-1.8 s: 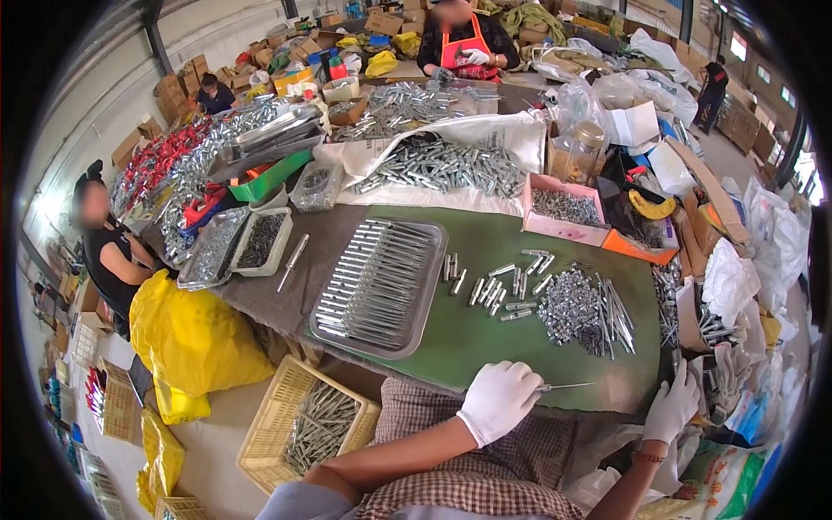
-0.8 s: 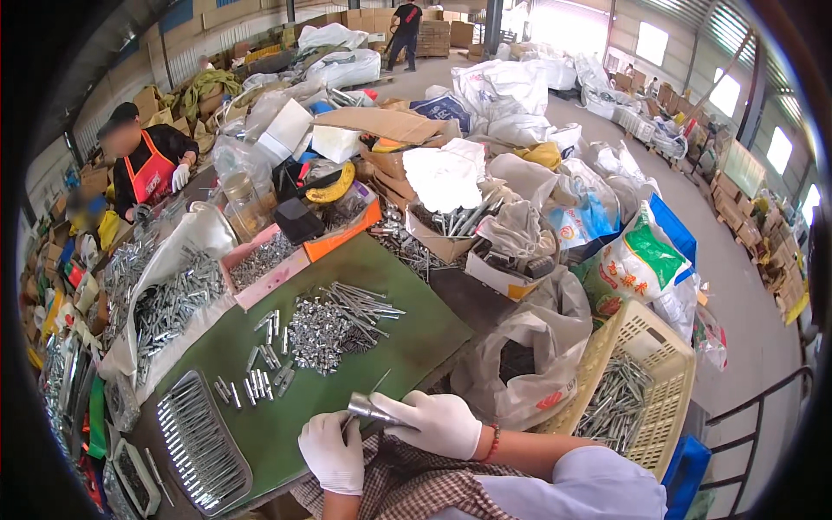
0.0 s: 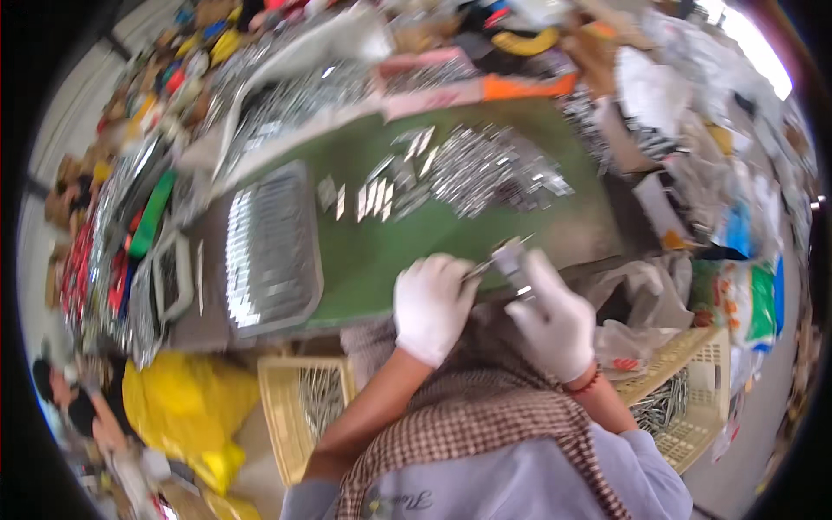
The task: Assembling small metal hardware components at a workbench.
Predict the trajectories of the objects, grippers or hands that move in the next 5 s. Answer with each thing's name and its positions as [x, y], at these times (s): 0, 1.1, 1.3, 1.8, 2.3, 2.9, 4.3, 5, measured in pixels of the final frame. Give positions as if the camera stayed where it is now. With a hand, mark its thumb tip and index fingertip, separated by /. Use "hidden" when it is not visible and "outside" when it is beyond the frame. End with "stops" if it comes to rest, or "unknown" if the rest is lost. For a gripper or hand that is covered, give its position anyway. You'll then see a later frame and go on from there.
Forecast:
large steel socket tool: [515, 272] [627, 208] stops
metal barrel with thin rod: [480, 268] [358, 286] [245, 302] [264, 298] [263, 294] [250, 304] hidden hidden
left hand: [471, 281]/[467, 274] [347, 300]/[343, 294] [242, 312]/[237, 304] [263, 313]/[256, 304] [264, 317]/[254, 303] [244, 322]/[242, 311] [346, 212]/[344, 203] [372, 201]/[372, 201]
right hand: [511, 310]/[528, 254] [551, 225]/[548, 209] [549, 222]/[546, 209] [533, 225]/[534, 215] [533, 225]/[535, 214] [548, 224]/[546, 209] [537, 231]/[535, 218] [537, 175]/[546, 172]

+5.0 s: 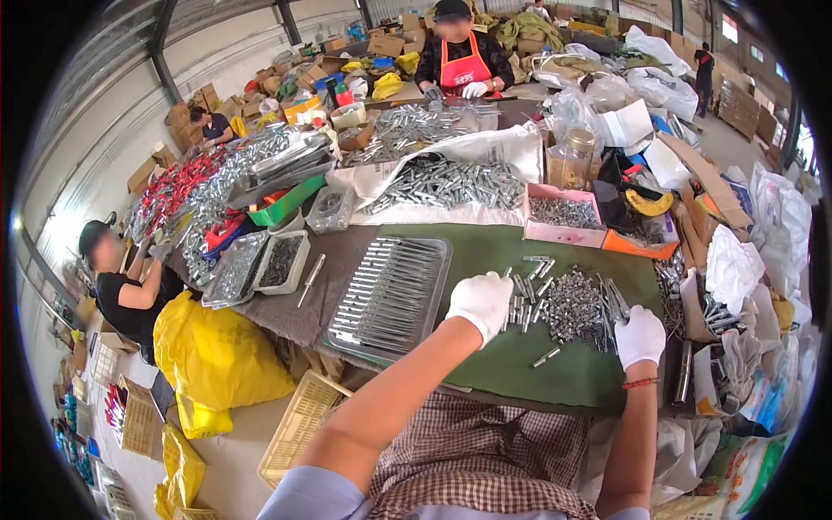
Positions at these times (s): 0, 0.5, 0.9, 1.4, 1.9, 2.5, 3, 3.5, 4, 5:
large steel socket tool: [684, 372] [684, 372] [684, 372] [684, 372] [684, 372] [684, 372] [684, 372] [684, 372] [684, 372] [688, 353]
short chrome barrel: [507, 274] [535, 334] [556, 385] [557, 386] [557, 383] [556, 380] [561, 385] hidden hidden [561, 387]
thin metal rod: [621, 316] [604, 358] [575, 384] [570, 386] hidden hidden hidden hidden hidden [584, 382]
left hand: [495, 297]/[494, 296] [544, 388]/[545, 375] [545, 393]/[551, 383] [545, 392]/[551, 383] unknown
right hand: [625, 323]/[633, 322] [598, 366]/[600, 358] [586, 389]/[581, 377] [580, 389]/[578, 384] [605, 337]/[607, 329] [571, 374]/[574, 369] [567, 391]/[572, 385] [568, 390]/[568, 386] [567, 395]/[566, 385] [678, 379]/[687, 357]

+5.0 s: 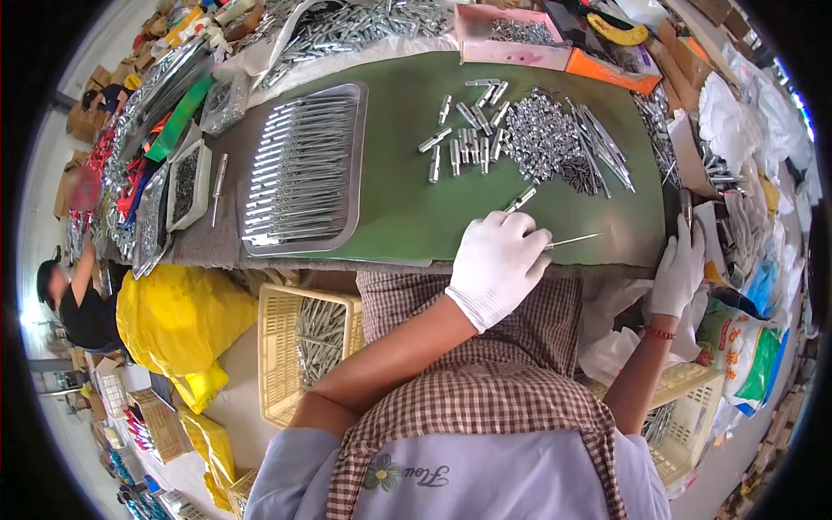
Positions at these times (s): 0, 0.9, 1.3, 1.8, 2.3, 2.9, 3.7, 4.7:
large steel socket tool: [686, 211] [628, 239] [594, 267] [674, 226] hidden hidden hidden [688, 234]
short chrome barrel: [546, 247] [547, 247] [549, 245] [554, 245] [379, 215] [252, 211] hidden hidden
short chrome barrel: [520, 200] [520, 200] [520, 200] [520, 200] [520, 200] [520, 200] [520, 200] [549, 248]
thin metal rod: [575, 239] [579, 245] [570, 236] [578, 234] [418, 208] hidden hidden hidden
left hand: [540, 258]/[542, 241] [538, 255]/[538, 246] [538, 259]/[537, 242] [546, 255]/[542, 243] [372, 224]/[367, 217] [244, 214]/[242, 196] [394, 220]/[390, 191] [534, 258]/[540, 245]
right hand: [676, 238]/[683, 214] [621, 261]/[639, 222] [568, 292]/[593, 244] [672, 237]/[686, 212] [633, 168]/[641, 164] [628, 161]/[631, 157] [638, 202]/[647, 181] [581, 247]/[579, 241]

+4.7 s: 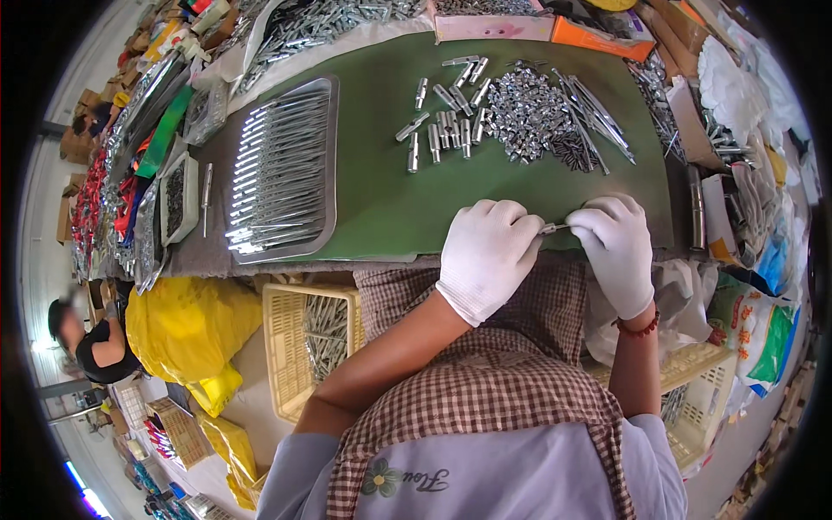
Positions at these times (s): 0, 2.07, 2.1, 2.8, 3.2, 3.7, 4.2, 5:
large steel socket tool: [695, 208] [696, 195] [692, 195] [652, 217] hidden hidden hidden [694, 212]
short chrome barrel: [545, 229] [550, 229] [548, 229] [550, 228] [554, 240] [250, 199] hidden hidden
short chrome barrel: [413, 152] [413, 152] [413, 152] [413, 152] [413, 152] [413, 152] [413, 152] [530, 221]
thin metal rod: [564, 226] [586, 221] [585, 220] [586, 221] [583, 241] [284, 187] hidden hidden
thin metal rod: hidden hidden hidden hidden hidden [637, 141] [622, 189] [574, 212]
left hand: [530, 240]/[535, 226] [532, 239]/[535, 227] [533, 238]/[535, 227] [535, 240]/[537, 226] [541, 246]/[537, 238] [249, 209]/[246, 204] [337, 191]/[338, 177] [520, 223]/[523, 208]
right hand: [580, 225]/[577, 220] [687, 214]/[703, 184] [688, 217]/[702, 189] [641, 243]/[666, 206] [636, 156]/[642, 141] [660, 147]/[662, 139] [648, 184]/[649, 174] [587, 219]/[581, 203]

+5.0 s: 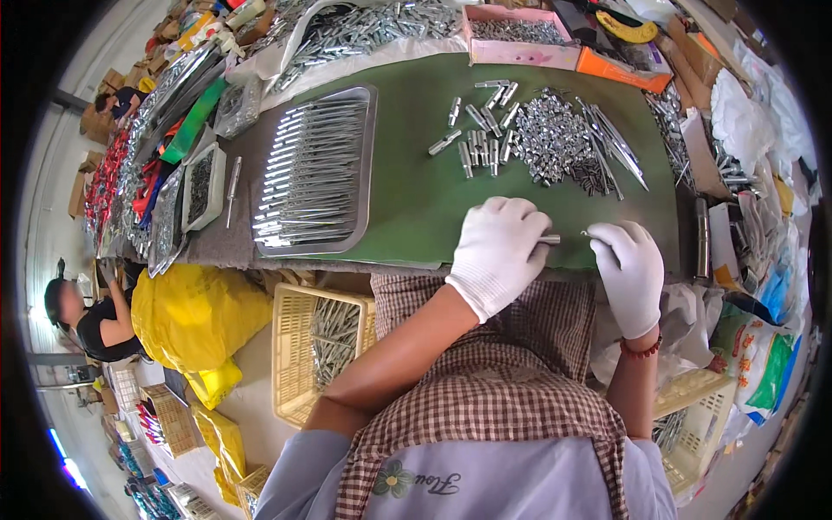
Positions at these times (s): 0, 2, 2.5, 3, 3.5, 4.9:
large steel socket tool: [702, 238] [702, 238] [702, 238] [702, 238] [703, 215] hidden
short chrome barrel: [547, 239] [562, 248] [555, 241] [559, 243] [563, 246] [516, 224]
thin metal rod: [588, 234] [589, 245] [570, 241] [583, 242] [595, 242] [549, 222]
left hand: [537, 241]/[542, 227] [546, 255]/[551, 245] [542, 255]/[538, 249] [551, 254]/[548, 251] [550, 256]/[552, 244] [491, 231]/[487, 223]
right hand: [600, 241]/[595, 225] [585, 179]/[585, 176] [571, 241]/[568, 230] [583, 264]/[576, 230] [690, 243]/[703, 217] [632, 152]/[639, 151]

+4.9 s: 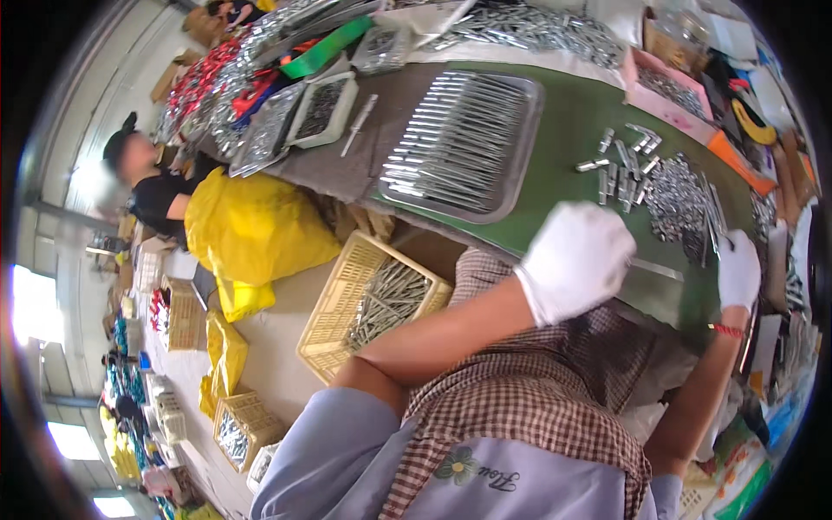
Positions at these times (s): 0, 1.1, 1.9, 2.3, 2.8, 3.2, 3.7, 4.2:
short chrome barrel: [593, 165] [594, 159] [649, 292] [651, 295] [652, 295] [651, 294] [646, 295] hidden
thin metal rod: hidden [674, 284] [665, 297] [666, 303] [675, 303] [665, 298] hidden hidden
left hand: [609, 259]/[610, 251] [580, 165]/[577, 161] [631, 293]/[637, 282] [632, 297]/[641, 288] [633, 298]/[641, 291] [634, 298]/[640, 290] [633, 300]/[636, 291] [630, 297]/[634, 287]
right hand: [725, 236]/[730, 238] [687, 302]/[689, 291] [678, 309]/[681, 301] [677, 309]/[679, 302] [697, 261]/[698, 259] [678, 295]/[677, 285] [655, 301]/[658, 296] [651, 298]/[655, 294]

